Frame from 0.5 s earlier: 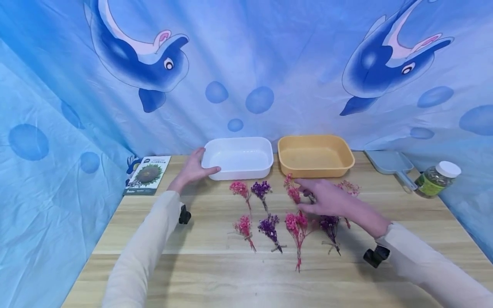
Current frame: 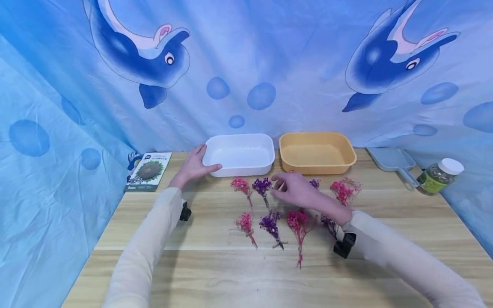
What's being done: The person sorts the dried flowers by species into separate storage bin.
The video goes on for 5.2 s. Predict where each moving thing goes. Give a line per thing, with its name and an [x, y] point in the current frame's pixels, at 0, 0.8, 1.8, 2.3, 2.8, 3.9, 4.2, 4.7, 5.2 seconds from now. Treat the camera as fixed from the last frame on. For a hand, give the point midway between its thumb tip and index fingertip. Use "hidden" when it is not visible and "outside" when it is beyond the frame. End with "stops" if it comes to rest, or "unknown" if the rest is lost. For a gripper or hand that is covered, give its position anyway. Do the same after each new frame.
small pink dried flower bunch: [243, 188] [241, 187] [236, 187] [237, 184] [238, 176] [235, 157] [232, 155] [230, 155] [231, 162]
right hand: [267, 188] [241, 197] [239, 193] [235, 186] [239, 181] [239, 154] [237, 151] [236, 152] [234, 155]

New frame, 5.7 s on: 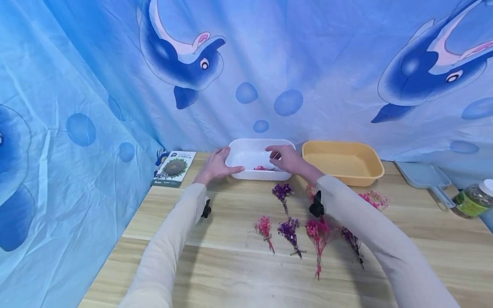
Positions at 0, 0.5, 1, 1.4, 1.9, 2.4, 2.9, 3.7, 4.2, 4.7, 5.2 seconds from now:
slender pink dried flower bunch: [310, 192] [310, 192] [310, 192] [310, 192] [317, 198] [315, 198] [314, 196] [310, 181] [305, 173] [296, 165] [288, 160]
right hand: [264, 156] [296, 169] [316, 194] [313, 197] [313, 199] [312, 202] [312, 199] [306, 183] [299, 174] [293, 167] [287, 163]

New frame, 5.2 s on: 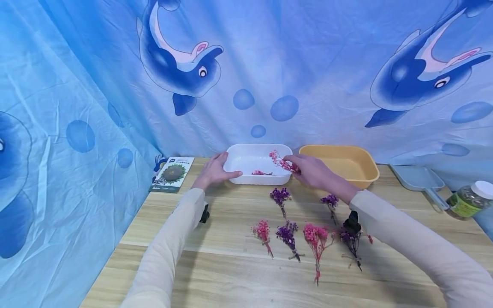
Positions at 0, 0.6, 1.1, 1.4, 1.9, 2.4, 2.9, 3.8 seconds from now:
slender pink dried flower bunch: [284, 163] [274, 160] [266, 159] [266, 167] stops
right hand: [284, 167] [274, 164] [266, 161] [263, 161] [261, 160] [284, 157] [320, 166] [378, 206]

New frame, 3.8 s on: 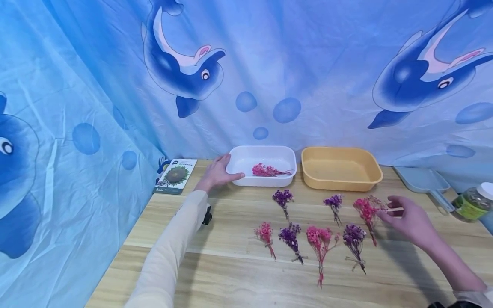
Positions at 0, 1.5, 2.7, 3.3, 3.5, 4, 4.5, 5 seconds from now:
wide pink dried flower bunch: [368, 211] [373, 212] [383, 202] [367, 186] [354, 179] [324, 169] [292, 159] [271, 156]
right hand: [381, 207] [373, 217] [382, 212] [368, 194] [356, 187] [325, 172] [294, 161] [273, 158]

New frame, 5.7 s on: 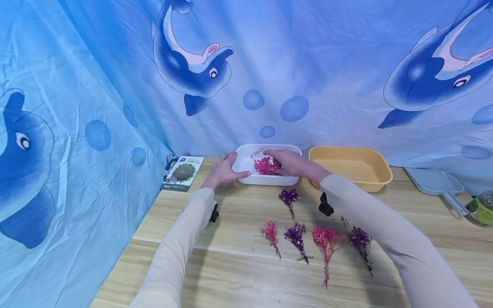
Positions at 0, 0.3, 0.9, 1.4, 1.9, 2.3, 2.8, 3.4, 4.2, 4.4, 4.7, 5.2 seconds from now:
short pink dried flower bunch: [271, 234] [271, 234] [271, 234] [271, 234] [271, 234] [271, 234] [271, 234] [270, 233] [266, 234] [265, 231] [267, 225] [273, 211]
right hand: [265, 162] [263, 163] [264, 163] [285, 159] [294, 179] [278, 209] [269, 230] [265, 235] [260, 238] [260, 237] [260, 231] [267, 216]

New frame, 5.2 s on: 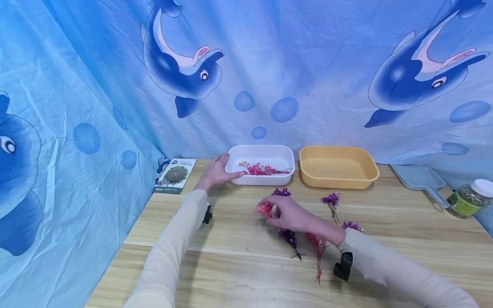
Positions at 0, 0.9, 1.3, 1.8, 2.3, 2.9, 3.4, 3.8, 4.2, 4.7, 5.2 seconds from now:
short pink dried flower bunch: [265, 210] [274, 167] [274, 157] [270, 156] [273, 164] stops
right hand: [259, 215] [270, 170] [268, 160] [266, 156] [276, 153] [310, 190] [327, 223] [329, 233] [324, 240] [318, 240] [315, 239]

